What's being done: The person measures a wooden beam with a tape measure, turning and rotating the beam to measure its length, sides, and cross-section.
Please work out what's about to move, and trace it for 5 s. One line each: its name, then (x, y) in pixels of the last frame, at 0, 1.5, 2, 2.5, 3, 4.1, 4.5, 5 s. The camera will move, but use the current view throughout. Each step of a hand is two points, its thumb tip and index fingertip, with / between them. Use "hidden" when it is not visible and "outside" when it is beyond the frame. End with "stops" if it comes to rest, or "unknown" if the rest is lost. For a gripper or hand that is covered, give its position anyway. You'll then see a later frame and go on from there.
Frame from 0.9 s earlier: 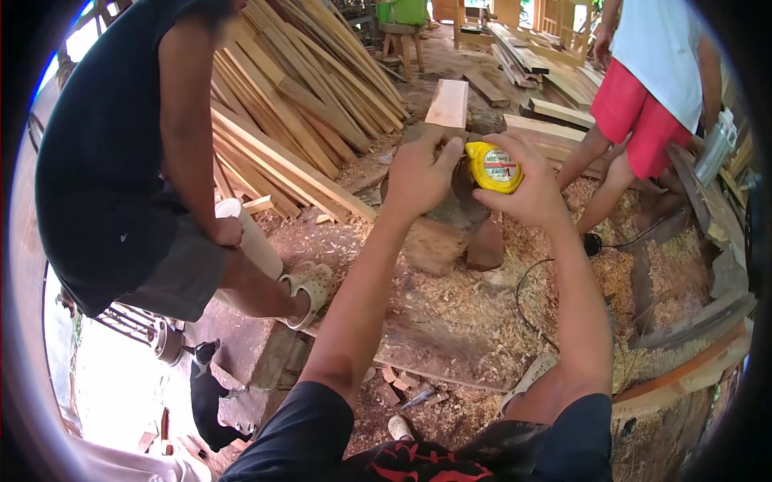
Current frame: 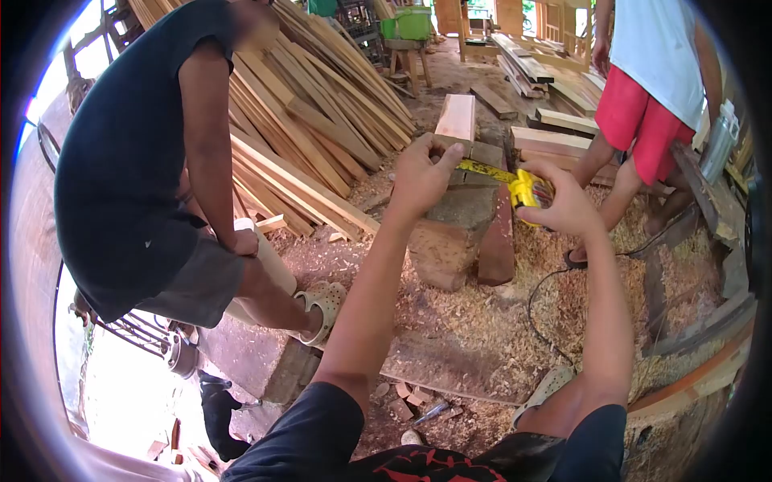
yellow tape measure: (528, 192) (412, 135) (438, 148) (448, 147) (448, 143) (445, 151) stops
thick weathered wooden beam: (454, 219) (440, 232) (442, 217) (441, 221) (444, 232) (441, 233) (445, 229) (451, 224)
left hand: (458, 146)/(447, 156) (391, 128)/(410, 133) (430, 134)/(429, 148) (443, 132)/(433, 151) (444, 132)/(431, 150) (444, 141)/(430, 159) (445, 141)/(432, 158) (442, 141)/(428, 152)
right hand: (523, 213)/(526, 170) (420, 181)/(418, 175) (616, 243)/(611, 233) (564, 422)/(559, 419) (550, 403)/(545, 398) (517, 443)/(512, 446) (511, 448)/(508, 453) (509, 392)/(512, 388)

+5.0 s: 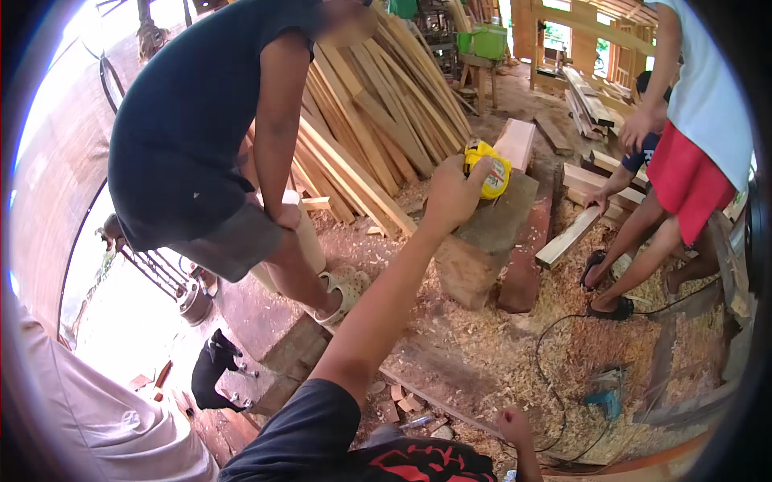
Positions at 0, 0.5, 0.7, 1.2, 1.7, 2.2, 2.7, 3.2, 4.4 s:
yellow tape measure: (489, 171) (481, 173) (474, 170) (480, 170) (484, 166) (484, 159) (479, 162) (478, 159) (487, 156)
thick weathered wooden beam: (480, 237) (477, 248) (484, 246) (492, 235) (498, 230) (494, 225) (496, 223) (502, 225) (487, 235)
left hand: (487, 159)/(474, 168) (473, 167)/(456, 164) (473, 157)/(469, 171) (470, 147)/(468, 166) (476, 141)/(480, 157) (469, 135)/(465, 134) (465, 135)/(473, 130) (468, 132)/(473, 134) (464, 137)/(468, 135)
right hand: (495, 417)/(499, 415) (515, 209)/(516, 188) (481, 196)/(495, 154) (476, 192)/(497, 142) (482, 186)/(503, 143) (484, 183)/(505, 141) (481, 183)/(494, 140) (480, 181)/(493, 144) (481, 175)/(492, 136)

